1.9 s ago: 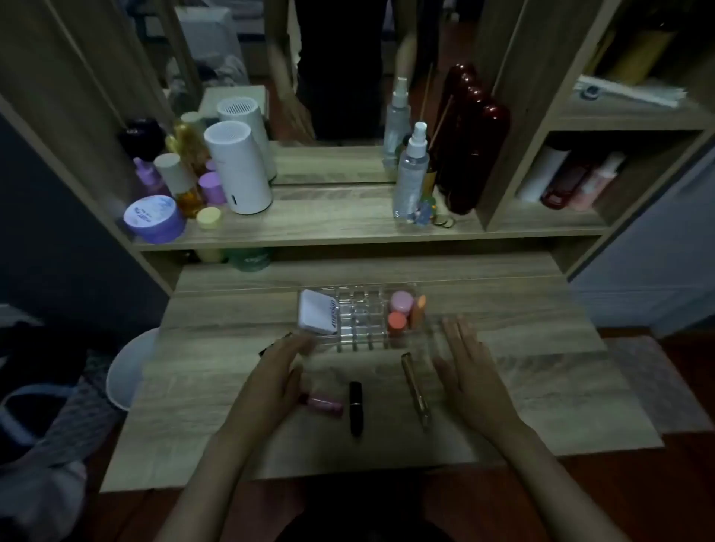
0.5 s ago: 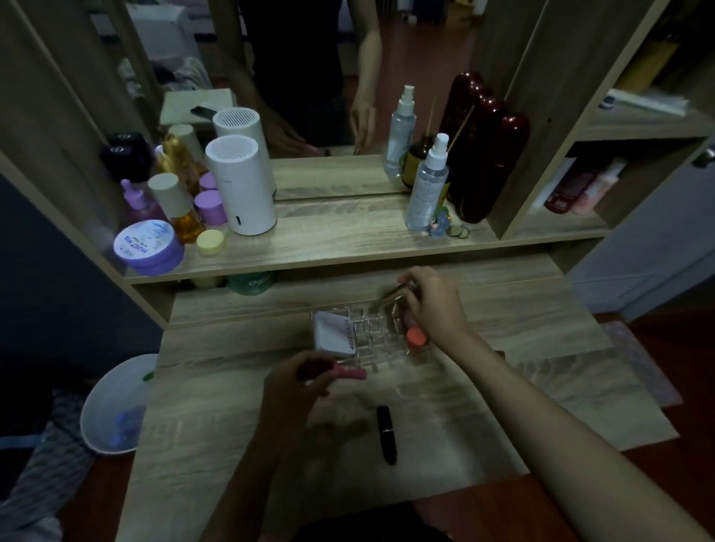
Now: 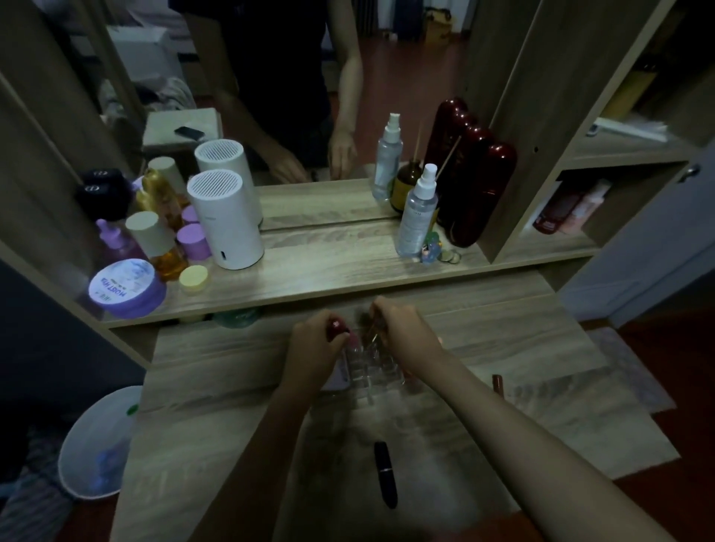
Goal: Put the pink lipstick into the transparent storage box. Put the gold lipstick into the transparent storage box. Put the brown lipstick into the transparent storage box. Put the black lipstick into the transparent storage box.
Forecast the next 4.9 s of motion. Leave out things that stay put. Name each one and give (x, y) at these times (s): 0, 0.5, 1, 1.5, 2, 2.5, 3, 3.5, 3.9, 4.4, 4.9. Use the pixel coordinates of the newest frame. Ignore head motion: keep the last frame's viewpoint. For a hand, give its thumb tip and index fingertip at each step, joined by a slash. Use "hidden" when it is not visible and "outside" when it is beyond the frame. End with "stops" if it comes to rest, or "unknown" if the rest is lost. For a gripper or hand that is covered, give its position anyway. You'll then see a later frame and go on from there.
slim brown lipstick: (498, 387) (498, 387) (498, 387) (498, 425) (468, 326) (388, 335) (382, 334) (384, 334) (389, 330) stops
black lipstick with silver end: (278, 421) (278, 421) (278, 421) (278, 421) (282, 418) (286, 416) (287, 419) (287, 415) (277, 413) (291, 377) (340, 352)
black lipstick with thin band: (385, 474) (385, 474) (385, 474) (385, 474) (385, 474) (385, 474) (385, 474) (385, 474) (385, 474) (385, 474) (392, 448)
left hand: (345, 334)/(345, 323) (355, 342)/(356, 329) (362, 349)/(360, 335) (355, 358)/(343, 331) (326, 380)/(310, 355) (280, 420)/(266, 394) (281, 429)/(269, 405) (280, 423)/(275, 404) (277, 415)/(275, 407) (292, 381)/(292, 368) (339, 357)/(334, 346)
right hand: (381, 324)/(372, 319) (383, 330)/(378, 305) (479, 381)/(492, 355) (487, 399)/(490, 390) (463, 334)/(452, 307) (404, 328)/(396, 320) (389, 330)/(385, 327) (390, 330)/(382, 327) (407, 321)/(394, 283) (374, 483)/(378, 473) (392, 447)/(382, 439)

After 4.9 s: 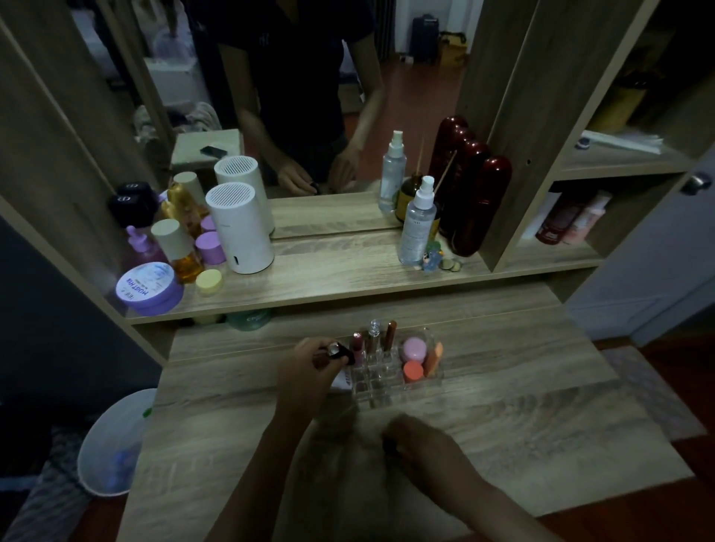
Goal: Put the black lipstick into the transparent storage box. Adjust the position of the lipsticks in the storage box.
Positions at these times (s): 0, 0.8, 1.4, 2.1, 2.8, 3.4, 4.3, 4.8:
black lipstick with silver end: (341, 353) (353, 361) (360, 365) stops
black lipstick with thin band: (390, 449) (376, 362) stops
left hand: (341, 358)/(336, 347) (356, 366)/(354, 352) (358, 367)/(356, 350) (359, 344)/(356, 323) (361, 343)/(358, 338) (358, 343)/(355, 334) (338, 357)/(342, 345) (360, 367)/(359, 349)
right hand: (389, 447)/(380, 439) (383, 363)/(376, 351) (378, 363)/(373, 350) (378, 326)/(374, 313) (373, 329)/(376, 317) (383, 326)/(387, 309) (391, 322)/(391, 316) (375, 359)/(373, 348)

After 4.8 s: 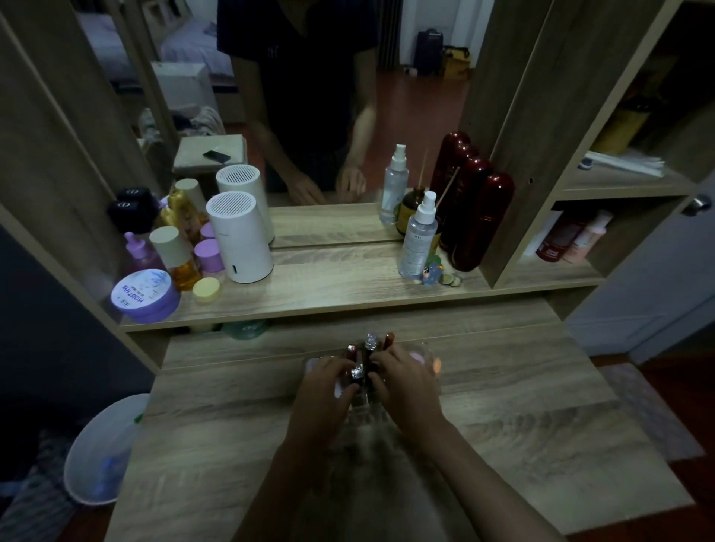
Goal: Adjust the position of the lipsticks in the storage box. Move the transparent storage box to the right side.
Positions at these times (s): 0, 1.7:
left hand: (357, 382)/(356, 363) (295, 370)/(287, 356)
right hand: (372, 373)/(370, 362) (444, 328)/(436, 330)

